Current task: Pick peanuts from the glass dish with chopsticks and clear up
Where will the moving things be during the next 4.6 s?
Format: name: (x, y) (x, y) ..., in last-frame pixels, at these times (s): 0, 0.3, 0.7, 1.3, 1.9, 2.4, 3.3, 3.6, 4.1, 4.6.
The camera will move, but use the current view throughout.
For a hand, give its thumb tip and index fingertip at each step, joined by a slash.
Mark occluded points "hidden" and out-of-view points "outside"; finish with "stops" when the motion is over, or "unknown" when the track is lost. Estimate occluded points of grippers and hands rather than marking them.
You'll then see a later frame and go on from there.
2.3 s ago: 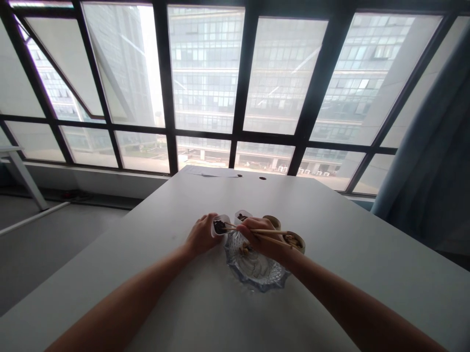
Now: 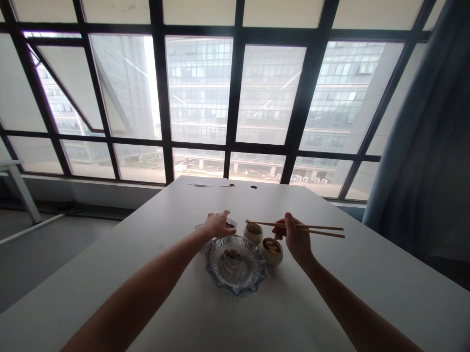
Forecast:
pair of wooden chopsticks: (297, 228) (302, 225) (306, 225) (300, 228) (272, 245) (270, 244) (284, 267) (285, 269) stops
peanut: (248, 221) (254, 218) (259, 219) hidden hidden hidden hidden hidden hidden hidden
left hand: (235, 231)/(230, 212) (234, 229)/(232, 211) (259, 242)/(253, 225) (256, 243)/(253, 226) (205, 220)/(204, 219) (201, 225)/(203, 223) (202, 225)/(205, 227) (202, 225)/(205, 224) (204, 230)/(203, 222) (206, 240)/(202, 222)
right hand: (286, 213)/(277, 224) (294, 209)/(283, 222) (298, 210)/(287, 222) (289, 214)/(282, 227) (256, 240)/(260, 254) (254, 237)/(255, 250) (281, 250)/(272, 263) stops

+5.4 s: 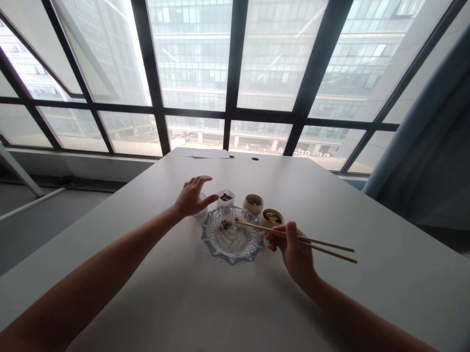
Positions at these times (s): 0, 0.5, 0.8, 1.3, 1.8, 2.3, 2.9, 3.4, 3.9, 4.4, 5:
pair of wooden chopsticks: (295, 239) (347, 212) (342, 211) (304, 223) (285, 227) (282, 235) (282, 237) (322, 214) (293, 225) (268, 226) (266, 223)
brown nut: (237, 220) (278, 192) (277, 209) hidden hidden hidden hidden hidden hidden hidden hidden
left hand: (219, 195)/(214, 181) (277, 231)/(274, 211) (273, 234)/(271, 212) (215, 187)/(214, 187) (196, 198)/(197, 194) (205, 209)/(198, 192) (203, 215)/(201, 196) stops
right hand: (292, 221)/(276, 231) (343, 191)/(324, 204) (332, 193)/(320, 209) (284, 208)/(277, 223) (266, 213)/(264, 227) (279, 218)/(270, 231) (278, 220)/(268, 233) (315, 196)/(303, 212) (275, 212)/(270, 224) (248, 217)/(249, 230) (245, 216)/(246, 228)

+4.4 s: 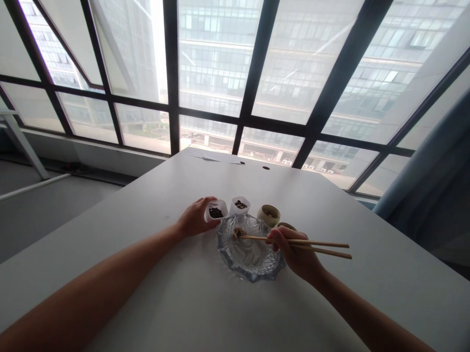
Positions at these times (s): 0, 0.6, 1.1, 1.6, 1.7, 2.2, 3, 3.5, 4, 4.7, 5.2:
pair of wooden chopsticks: (294, 243) (292, 240) (294, 240) (299, 231) (304, 230) (317, 235) (333, 230) (335, 230) (317, 232) (290, 236) (307, 231)
right hand: (272, 231)/(269, 244) (269, 229)/(267, 242) (273, 227)/(270, 241) (287, 216)/(280, 230) (295, 214)/(288, 228) (313, 217)/(300, 230) (328, 211)/(314, 222) (331, 210)/(315, 222) unknown

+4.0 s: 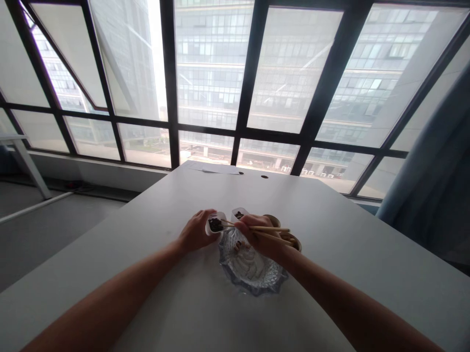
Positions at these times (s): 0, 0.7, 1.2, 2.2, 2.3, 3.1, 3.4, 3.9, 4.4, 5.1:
pair of wooden chopsticks: (316, 241) (289, 246) (306, 240) (296, 296) (295, 294) (333, 252) (300, 250) (291, 243) (300, 245) (321, 237)
left hand: (217, 233)/(217, 212) (217, 232)/(216, 212) (217, 233)/(216, 212) (218, 232)/(216, 213) (218, 233)/(216, 213) (218, 233)/(216, 213) (218, 233)/(216, 213) (219, 234)/(216, 213) (219, 233)/(216, 213) (218, 222)/(210, 203)

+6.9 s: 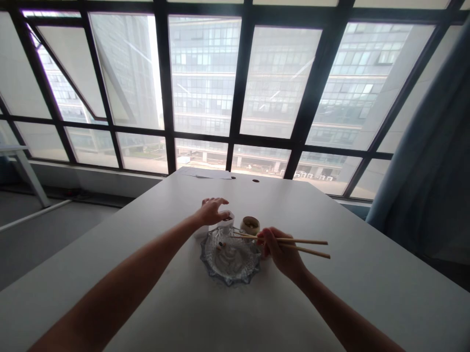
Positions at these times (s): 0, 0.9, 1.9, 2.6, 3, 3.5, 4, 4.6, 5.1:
pair of wooden chopsticks: (281, 242) (260, 252) (254, 257) (258, 254) (257, 254) (258, 257) (267, 232) (282, 232) (279, 227)
left hand: (230, 214)/(229, 205) (200, 217)/(201, 215) (200, 217)/(202, 215) (200, 217)/(202, 215) (200, 217)/(202, 215) (200, 217)/(202, 215) (200, 217)/(202, 215) (205, 225)/(202, 213) (206, 231)/(203, 212)
right hand: (265, 229)/(260, 241) (240, 242)/(241, 256) (233, 249)/(235, 255) (237, 246)/(240, 259) (236, 246)/(239, 260) (236, 250)/(238, 262) (256, 221)/(255, 231) (260, 224)/(261, 234) (258, 216)/(258, 226)

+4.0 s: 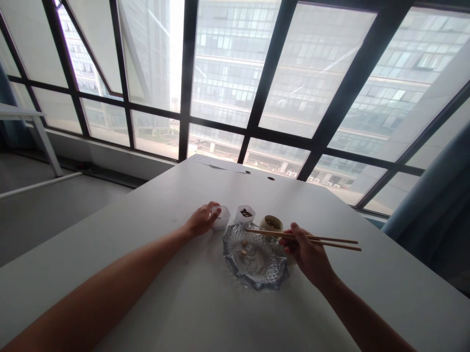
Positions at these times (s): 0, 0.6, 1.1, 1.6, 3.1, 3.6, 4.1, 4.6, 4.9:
pair of wooden chopsticks: (303, 238) (324, 241) (323, 235) (275, 224) (308, 243) (325, 253) (329, 270) (349, 238) (357, 236)
peanut: hidden hidden hidden hidden (251, 228) (254, 224) (254, 227) (278, 211) (286, 209)
left hand: (220, 209)/(220, 207) (226, 218)/(220, 204) (225, 225)/(224, 204) (225, 225)/(224, 204) (225, 222)/(223, 204) (225, 222)/(223, 204) (225, 221)/(223, 204) (237, 211)/(232, 195) (256, 219)/(251, 202)
right hand: (292, 224)/(284, 233) (297, 228)/(293, 239) (298, 219)/(291, 229) (253, 215)/(252, 225) (300, 228)/(293, 237) (305, 232)/(294, 241) (301, 244)/(290, 251) (333, 218)/(318, 227) (344, 215)/(326, 223)

